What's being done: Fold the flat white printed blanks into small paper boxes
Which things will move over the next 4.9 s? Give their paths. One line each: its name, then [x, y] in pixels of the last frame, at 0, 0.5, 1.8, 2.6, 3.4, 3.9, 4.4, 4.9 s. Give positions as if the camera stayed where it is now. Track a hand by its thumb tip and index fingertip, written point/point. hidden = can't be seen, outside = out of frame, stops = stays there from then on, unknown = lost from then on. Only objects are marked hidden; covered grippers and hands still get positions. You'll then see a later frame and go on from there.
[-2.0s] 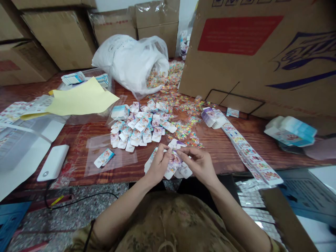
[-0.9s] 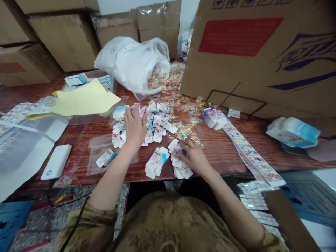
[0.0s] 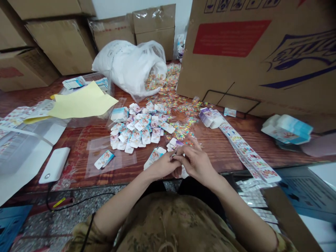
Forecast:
small printed paper blank: [174, 157] [177, 157] [173, 158] [165, 154] hidden hidden hidden hidden
left hand: [183, 164]/[181, 169] [190, 169]/[181, 160] [170, 149]/[168, 148] [163, 141]/[165, 145] [178, 166]/[175, 159] [184, 159]/[176, 143] [184, 164]/[182, 169] [183, 163]/[180, 159]
right hand: [177, 157]/[175, 160] [177, 157]/[178, 151] [178, 152]/[175, 153] [180, 149]/[177, 153] [177, 150]/[175, 146] [180, 144]/[184, 145] [176, 153]/[177, 154] [178, 157]/[180, 160]

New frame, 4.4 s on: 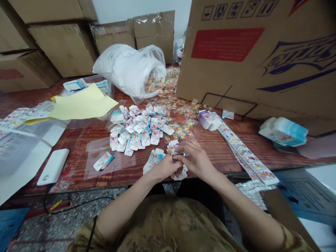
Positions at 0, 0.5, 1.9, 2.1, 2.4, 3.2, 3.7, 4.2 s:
small printed paper blank: [176, 155] [174, 155] [175, 157] [176, 157] [159, 140] hidden hidden hidden
left hand: [183, 165]/[181, 171] [182, 165]/[179, 160] [170, 152]/[171, 150] [170, 152]/[171, 152] [150, 129]/[152, 131] [179, 167]/[173, 161] stops
right hand: [175, 154]/[176, 155] [177, 158]/[179, 161] [178, 153]/[177, 152] [179, 155]/[176, 154] [177, 149]/[172, 138] [174, 153]/[175, 146] [175, 152]/[173, 148] [176, 149]/[177, 153]

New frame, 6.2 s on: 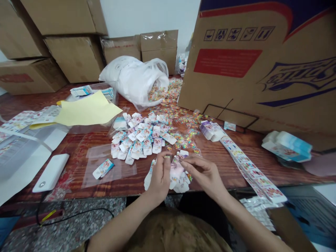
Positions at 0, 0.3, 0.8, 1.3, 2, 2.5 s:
left hand: [169, 159]/[172, 157] [173, 163]/[175, 163] [172, 163]/[174, 162] [169, 162]/[171, 161] [181, 179]/[177, 173] [186, 174]/[181, 162]
right hand: [183, 165]/[181, 166] [181, 164]/[180, 161] [183, 167]/[180, 167] [181, 169]/[174, 166] [179, 161]/[181, 155] [184, 160]/[185, 164]

